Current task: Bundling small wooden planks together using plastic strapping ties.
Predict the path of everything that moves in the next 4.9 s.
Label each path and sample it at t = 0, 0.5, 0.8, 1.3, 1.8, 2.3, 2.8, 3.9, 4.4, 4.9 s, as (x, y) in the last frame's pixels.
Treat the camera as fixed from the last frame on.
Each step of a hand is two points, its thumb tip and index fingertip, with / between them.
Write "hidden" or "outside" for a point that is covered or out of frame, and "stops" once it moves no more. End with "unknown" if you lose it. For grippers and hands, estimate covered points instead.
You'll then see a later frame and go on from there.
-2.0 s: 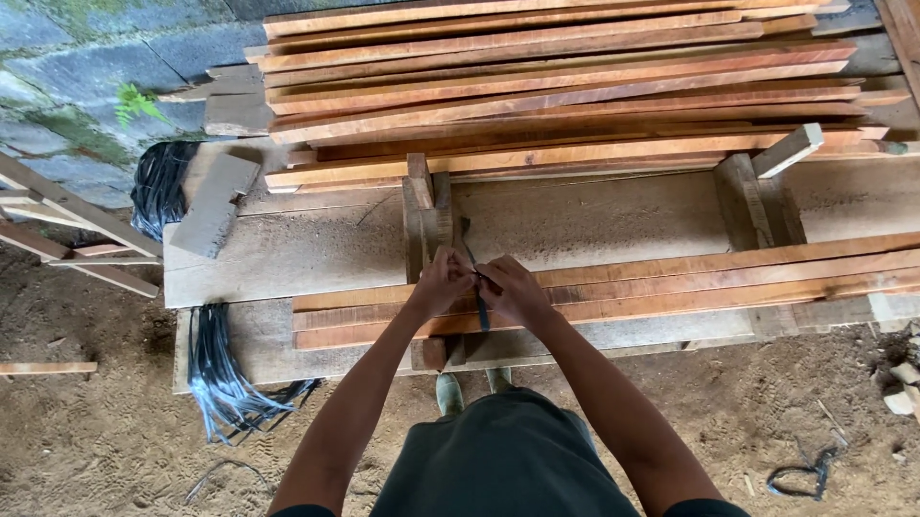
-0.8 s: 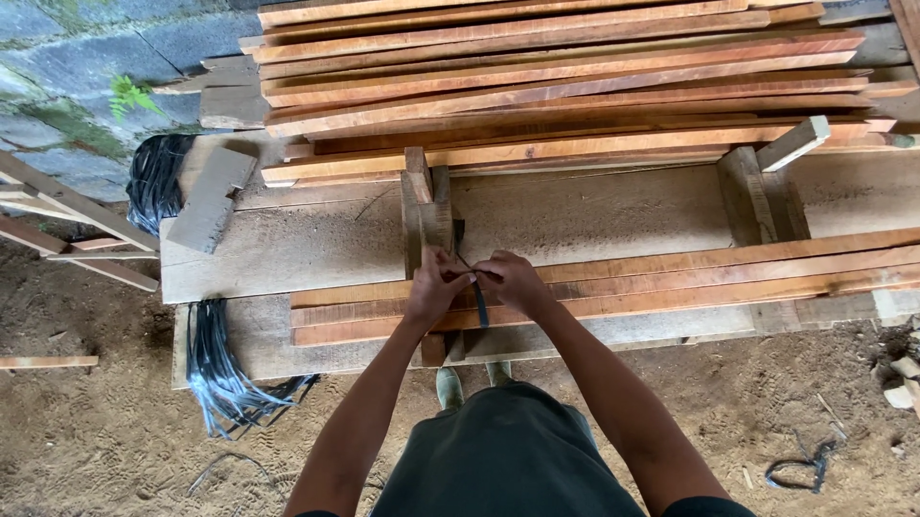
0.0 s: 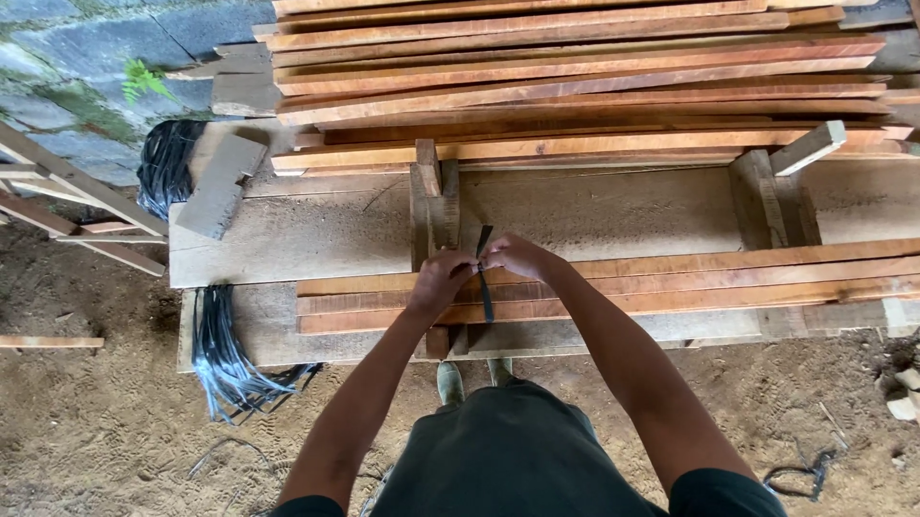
left hand: (476, 269)/(476, 261) (483, 273)/(472, 268) (485, 266)/(473, 268) (475, 263)/(468, 263) (480, 273)/(465, 279) (497, 270)/(471, 275) (473, 259)/(465, 270) (446, 276)/(448, 274) (399, 269)/(392, 280) (399, 261)/(392, 270)
right hand: (481, 266)/(487, 270) (484, 263)/(480, 267) (484, 263)/(481, 269) (485, 261)/(482, 266) (483, 254)/(487, 252) (486, 253)/(486, 249) (477, 238)/(488, 249) (495, 231)/(509, 228) (507, 259)/(529, 276) (517, 258)/(529, 269)

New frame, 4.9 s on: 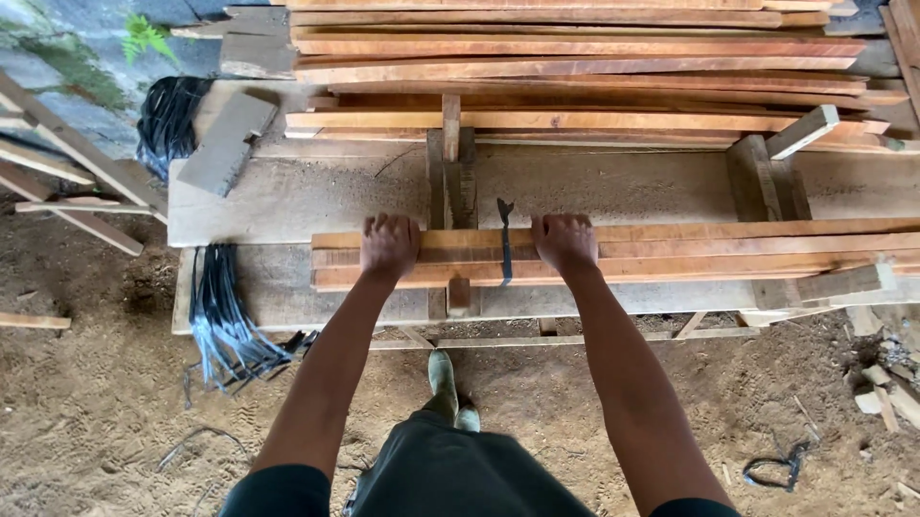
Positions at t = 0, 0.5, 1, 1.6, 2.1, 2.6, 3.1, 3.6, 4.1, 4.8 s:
bundle of wooden planks: (640, 253) (647, 252) (652, 269) (644, 250) stops
black plastic strap: hidden hidden hidden hidden (222, 274) (215, 274) (265, 295) (368, 370) (433, 370) (513, 299)
left hand: (418, 221)/(409, 231) (425, 292)/(404, 249) (415, 331)/(416, 282) (312, 303)/(309, 299) (241, 292)/(223, 292) (222, 291)/(221, 294) (268, 310)/(267, 309) (385, 395)/(377, 386) (377, 356)/(395, 357) (441, 306)/(449, 295)
right hand: (535, 220)/(543, 234) (530, 260)/(558, 227) (439, 272)/(457, 261) (456, 265)/(467, 254) (452, 263)/(467, 253) (452, 264)/(466, 257) (437, 273)/(449, 259) (374, 384)/(366, 380) (486, 382)/(471, 372) (668, 320)/(666, 312)

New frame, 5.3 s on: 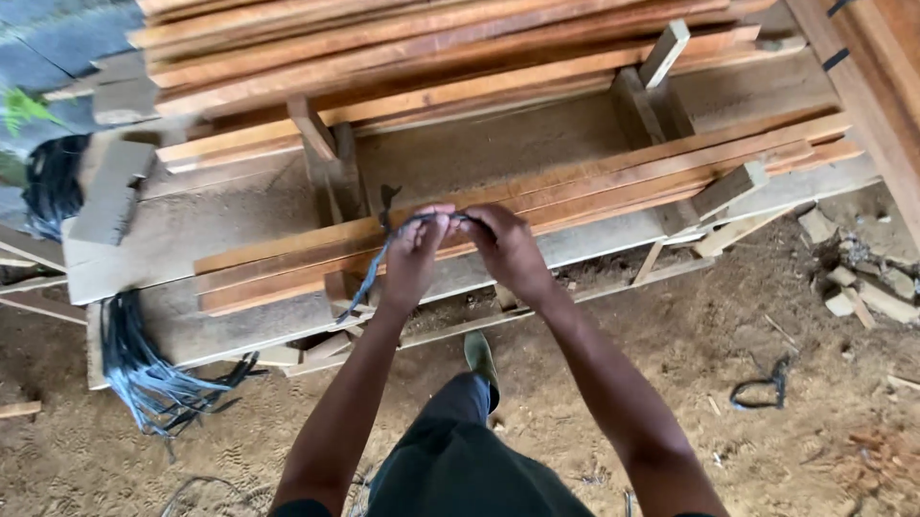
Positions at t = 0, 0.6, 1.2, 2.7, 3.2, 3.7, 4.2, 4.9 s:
black plastic strap: (438, 217) (500, 141) (540, 115) (655, 123) (640, 158) (678, 156) (644, 234) (669, 181)
left hand: (443, 217)/(450, 206) (443, 138)/(451, 134) (508, 125)/(510, 119) (639, 248)/(639, 246) (613, 251)/(611, 241) (634, 232)/(629, 239) (631, 266)/(633, 261) (644, 282)/(634, 274)
right hand: (462, 224)/(458, 216) (562, 154)/(556, 146) (571, 127)/(568, 117) (659, 114)/(649, 124) (651, 152)/(642, 160) (618, 166)/(625, 173) (665, 154)/(668, 158) (694, 236)/(691, 224)

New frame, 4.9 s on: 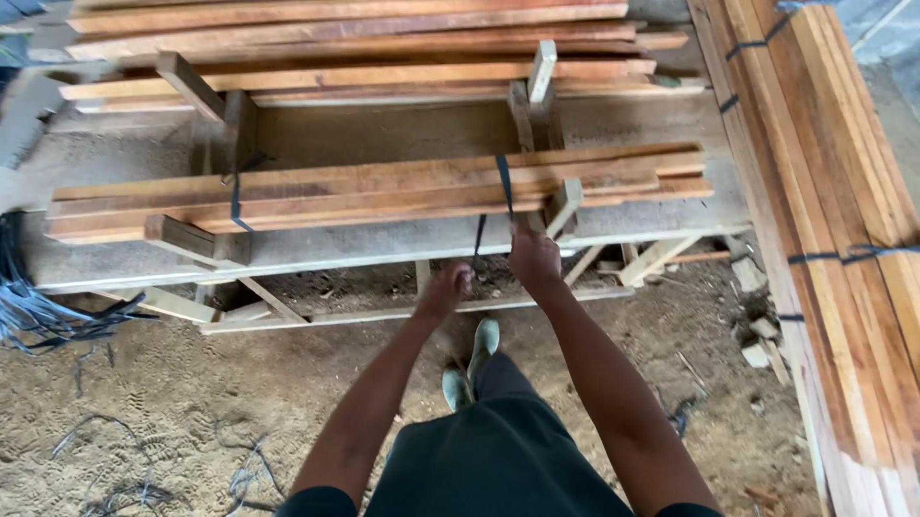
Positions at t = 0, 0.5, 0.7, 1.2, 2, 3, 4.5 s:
black plastic strap: (505, 180) (502, 175) (506, 164) (502, 173) (495, 169) (515, 151) (504, 167)
left hand: (471, 275)/(470, 268) (509, 264)/(514, 263) (511, 226)/(520, 226) (490, 139)/(495, 144) (480, 120)/(476, 121) (500, 137)/(476, 131) (498, 138)/(492, 166)
right hand: (518, 237)/(520, 225) (521, 220)/(524, 224) (523, 185)/(523, 190) (526, 100)/(523, 116) (515, 137)/(512, 125) (514, 122)/(515, 127) (512, 143)/(506, 135)

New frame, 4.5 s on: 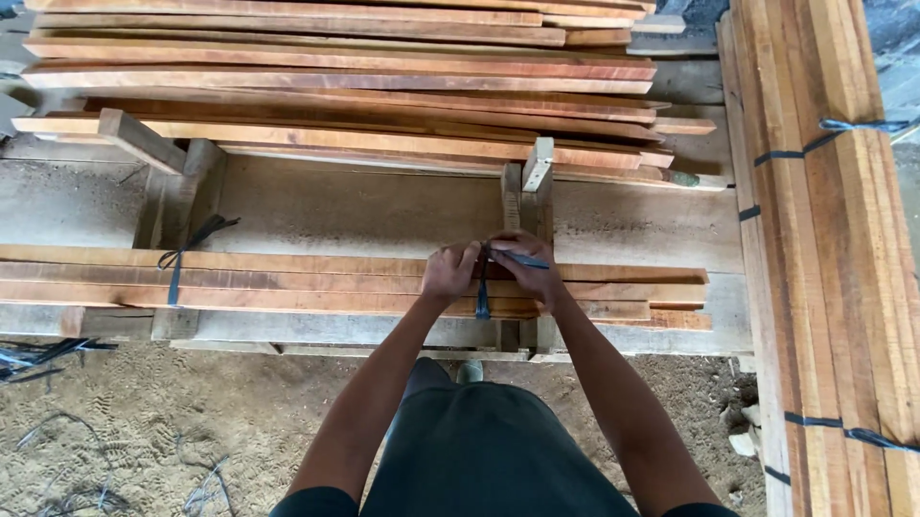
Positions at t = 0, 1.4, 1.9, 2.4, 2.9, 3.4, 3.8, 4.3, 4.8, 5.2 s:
black plastic strap: (483, 276) (483, 266) (487, 267) (485, 271) (487, 274) (484, 275) (490, 256) (473, 265) (477, 275) (474, 258)
left hand: (480, 245)/(472, 266) (476, 237)/(467, 247) (479, 236)/(474, 245) (479, 266)/(471, 275) (478, 275)/(478, 273) (478, 234)/(490, 258) (486, 267)/(489, 280) (463, 263)/(475, 284) (469, 256)/(477, 269) (478, 273)/(473, 281)
right hand: (494, 252)/(488, 243) (488, 208)/(491, 225) (493, 222)/(496, 234) (500, 220)/(502, 237) (498, 215)/(500, 233) (497, 203)/(491, 210) (499, 191)/(499, 205) (457, 211)/(469, 230) (456, 219)/(465, 233) (472, 206)/(476, 225)

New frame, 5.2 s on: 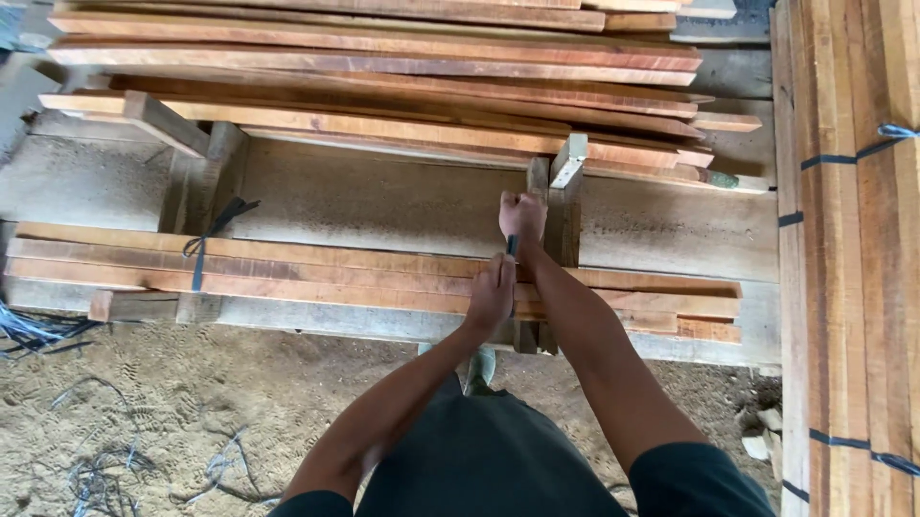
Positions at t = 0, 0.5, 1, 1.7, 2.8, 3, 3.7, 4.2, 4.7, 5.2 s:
black plastic strap: (512, 251) (508, 265) (509, 276) (511, 274) (506, 277) (508, 272) (501, 281) (506, 278) stops
left hand: (519, 269)/(512, 276) (502, 254)/(507, 276) (506, 247)/(514, 258) (508, 260)/(509, 282) (494, 254)/(499, 279) (498, 250)/(503, 274) (491, 240)/(493, 265) (494, 244)/(497, 273) (500, 239)/(499, 264) (502, 241)/(502, 269)
right hand: (509, 197)/(513, 216) (493, 204)/(501, 220) (495, 202)/(502, 218) (489, 209)/(498, 226) (504, 201)/(507, 221) (489, 203)/(499, 222) (503, 201)/(503, 220) (501, 200)/(504, 220) (482, 215)/(492, 228) (522, 199)/(525, 222)

